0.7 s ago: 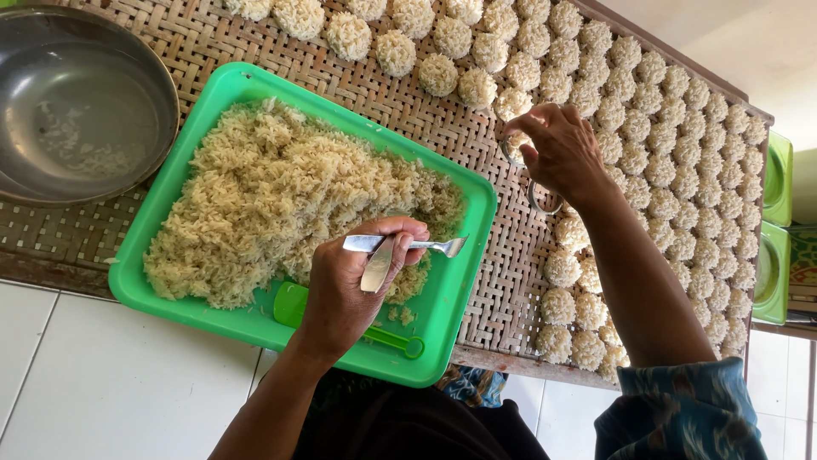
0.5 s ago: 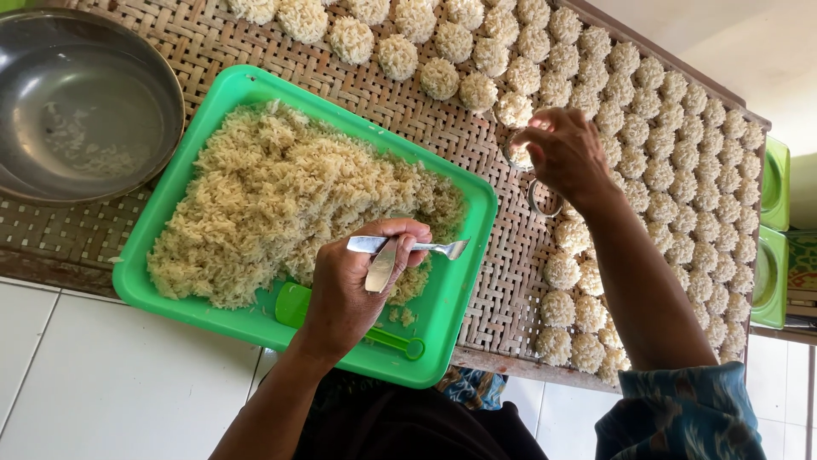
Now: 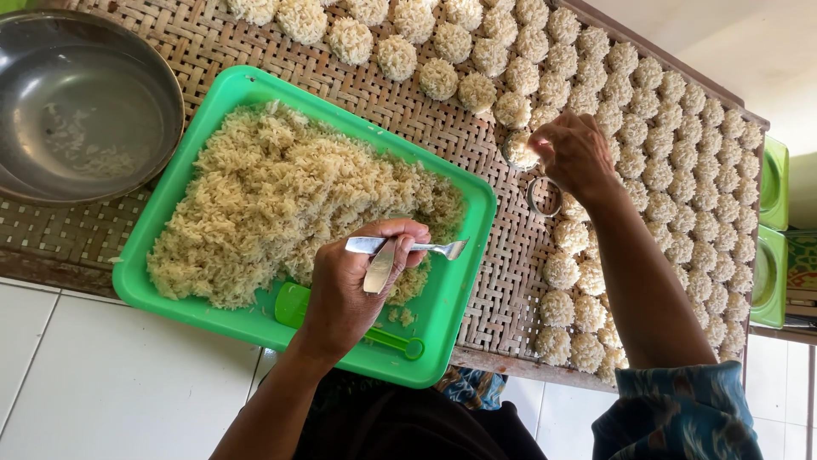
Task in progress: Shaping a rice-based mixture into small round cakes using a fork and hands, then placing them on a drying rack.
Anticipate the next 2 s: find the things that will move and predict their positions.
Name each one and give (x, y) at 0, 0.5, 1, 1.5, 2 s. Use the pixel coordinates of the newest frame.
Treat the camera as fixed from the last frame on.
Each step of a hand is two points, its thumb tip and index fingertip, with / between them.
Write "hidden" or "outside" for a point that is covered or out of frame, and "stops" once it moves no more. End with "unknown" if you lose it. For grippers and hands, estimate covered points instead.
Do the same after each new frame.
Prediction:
right hand: (539, 147)/(539, 148) (536, 168)/(546, 145) (543, 160)/(548, 143) (523, 166)/(531, 129) (524, 171)/(528, 131)

